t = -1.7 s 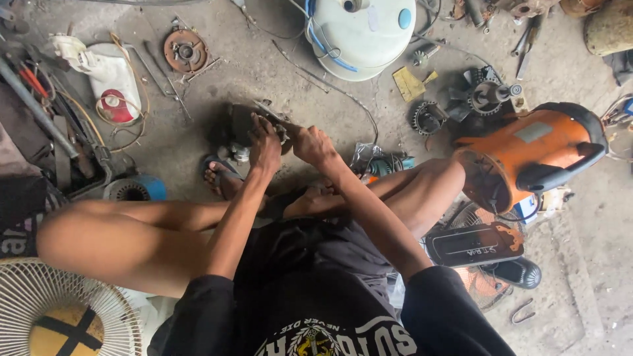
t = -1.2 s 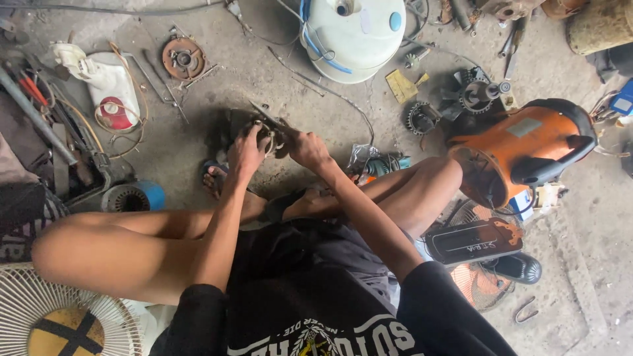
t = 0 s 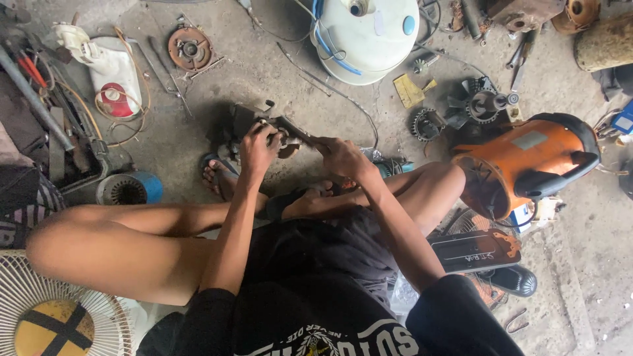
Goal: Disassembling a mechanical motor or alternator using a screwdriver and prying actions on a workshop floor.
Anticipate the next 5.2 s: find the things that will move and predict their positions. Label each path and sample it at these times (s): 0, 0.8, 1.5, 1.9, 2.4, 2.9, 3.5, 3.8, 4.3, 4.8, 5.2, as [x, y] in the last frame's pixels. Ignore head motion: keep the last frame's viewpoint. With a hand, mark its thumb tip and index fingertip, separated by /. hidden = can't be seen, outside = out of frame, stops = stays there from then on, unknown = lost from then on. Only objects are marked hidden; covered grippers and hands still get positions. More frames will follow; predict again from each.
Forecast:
wire brush: [302, 136] [281, 124] [303, 139] [297, 133] [300, 140] [289, 133] [306, 147] [294, 124] [285, 122] [288, 134] [297, 140]
left hand: [277, 136]/[273, 133] [278, 138]/[272, 137] [279, 141]/[273, 140] [278, 139]/[273, 138] [280, 140]/[274, 140] [279, 139]/[273, 137] [279, 138]/[272, 138] [278, 137]/[272, 136] [276, 135]/[271, 134] [284, 150]/[266, 129] [289, 168]/[269, 131]
right hand: [312, 142]/[306, 139] [294, 133]/[291, 130] [321, 155]/[316, 149] [310, 145]/[305, 141] [316, 154]/[315, 150] [312, 154]/[307, 147] [324, 160]/[314, 151] [305, 130]/[304, 131] [300, 135]/[290, 128] [303, 141]/[298, 136] [316, 149]/[306, 142]

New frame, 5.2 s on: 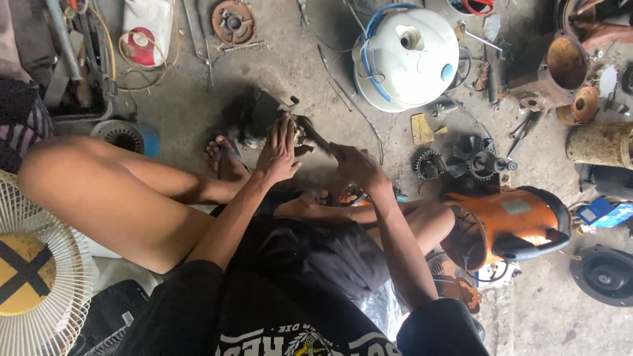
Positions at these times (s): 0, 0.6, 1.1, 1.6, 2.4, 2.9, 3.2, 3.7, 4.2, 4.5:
wire brush: [321, 142] [309, 125] [308, 121] [309, 126] [347, 148] [339, 140] [327, 118] [356, 154] stops
metal motor assembly with shaft: [271, 121] [275, 122] [274, 122] [275, 125] [298, 129] [294, 129] [286, 119] [282, 121] [286, 124] [289, 122]
left hand: [299, 167]/[293, 126] [298, 171]/[295, 124] [298, 173]/[294, 126] [297, 173]/[293, 126] [316, 175]/[310, 125] [315, 174]/[309, 125] [306, 170]/[300, 123] [303, 168]/[297, 118] [325, 148]/[311, 132] [318, 142]/[311, 123]
right hand: [338, 157]/[328, 147] [319, 138]/[313, 127] [319, 135]/[315, 126] [319, 136]/[314, 128] [350, 167]/[353, 171] [343, 159]/[338, 158] [330, 141]/[330, 143] [364, 166]/[357, 162] [350, 161]/[355, 153] [350, 161]/[356, 151]

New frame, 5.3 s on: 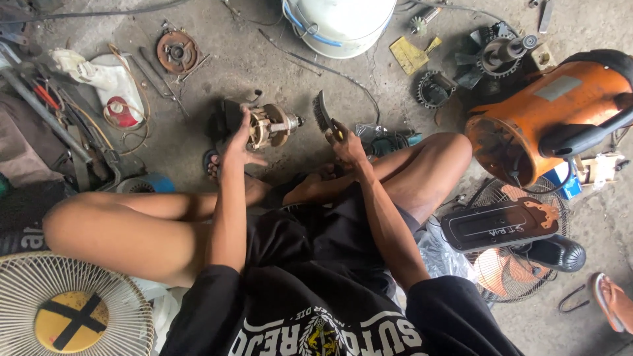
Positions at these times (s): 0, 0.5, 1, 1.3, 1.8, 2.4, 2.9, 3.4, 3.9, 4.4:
wire brush: [329, 123] [332, 130] [288, 143] [278, 134] [278, 139] [281, 143] [275, 137] [283, 134] [276, 127] [274, 117]
metal motor assembly with shaft: [253, 125] [254, 132] [246, 127] [244, 130] [243, 132] [243, 129] [242, 128] [243, 125] stops
left hand: [250, 104]/[249, 124] [267, 126]/[262, 134] [255, 113]/[246, 115] [249, 113]/[243, 117] [248, 117]/[244, 120] [249, 117]/[244, 120] [250, 117]/[245, 119] [249, 115]/[246, 120] stops
right hand: [324, 137]/[331, 124] [328, 142]/[334, 128] [299, 163]/[297, 149] [280, 149]/[274, 131] [285, 148]/[282, 138] [284, 159]/[281, 141] [278, 156]/[278, 142] [293, 165]/[289, 146] [279, 147]/[275, 130] [276, 140]/[275, 123]

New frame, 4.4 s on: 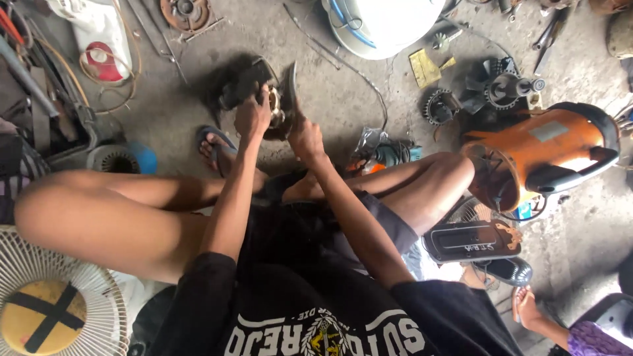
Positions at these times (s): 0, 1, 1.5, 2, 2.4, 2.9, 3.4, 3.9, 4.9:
wire brush: [296, 101] [292, 100] [291, 98] [290, 97] [291, 92] [306, 102] [313, 111] [313, 113] [302, 116]
metal motor assembly with shaft: [253, 97] [254, 103] [252, 102] [250, 101] [252, 96] [269, 93] [274, 100] [274, 97] [265, 95]
left hand: [264, 90]/[257, 97] [266, 93]/[260, 102] [264, 95]/[258, 101] [264, 90]/[258, 99] [265, 91]/[258, 97] [275, 83]/[268, 93] [277, 86]/[268, 96] [281, 89]/[274, 97] [273, 85]/[266, 94]
right hand: [294, 126]/[294, 107] [292, 132]/[292, 103] [289, 126]/[290, 98] [290, 127]/[289, 101] [289, 128]/[290, 113] [301, 134]/[303, 122] [314, 138]/[311, 124] [310, 139]/[311, 129] [303, 149]/[302, 130]

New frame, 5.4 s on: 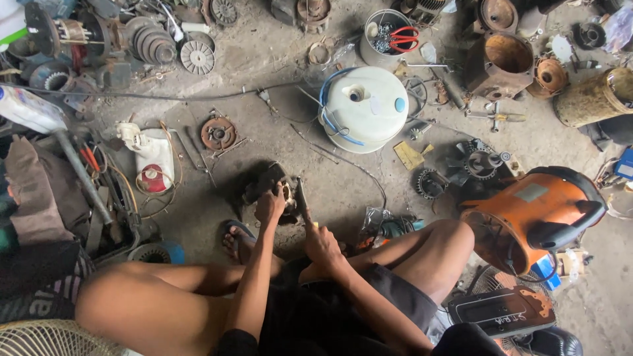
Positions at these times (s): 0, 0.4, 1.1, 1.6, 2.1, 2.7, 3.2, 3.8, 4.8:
wire brush: [305, 206] [305, 202] [304, 200] [305, 200] [304, 204] [299, 186] [300, 184] [301, 198] [304, 203]
right hand: [308, 230]/[307, 210] [307, 226]/[306, 204] [304, 224]/[306, 216] [306, 226]/[306, 210] [301, 221]/[302, 216] [299, 210]/[300, 189] [301, 211]/[298, 186] [302, 220]/[300, 201] [306, 229]/[304, 204]

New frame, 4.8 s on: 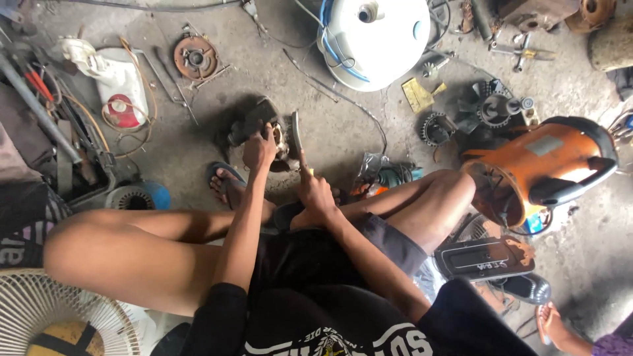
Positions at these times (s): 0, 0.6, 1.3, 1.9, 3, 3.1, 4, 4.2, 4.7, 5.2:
wire brush: [300, 148] [298, 144] [295, 135] [299, 152] [295, 128] [293, 119] [297, 129] [300, 147] stops
right hand: [302, 178]/[299, 150] [303, 173]/[298, 146] [298, 169]/[295, 141] [302, 182]/[299, 154] [298, 161]/[295, 134] [292, 148]/[291, 122] [299, 158]/[295, 134] [301, 177]/[298, 151] [306, 182]/[302, 155] [304, 173]/[302, 149]

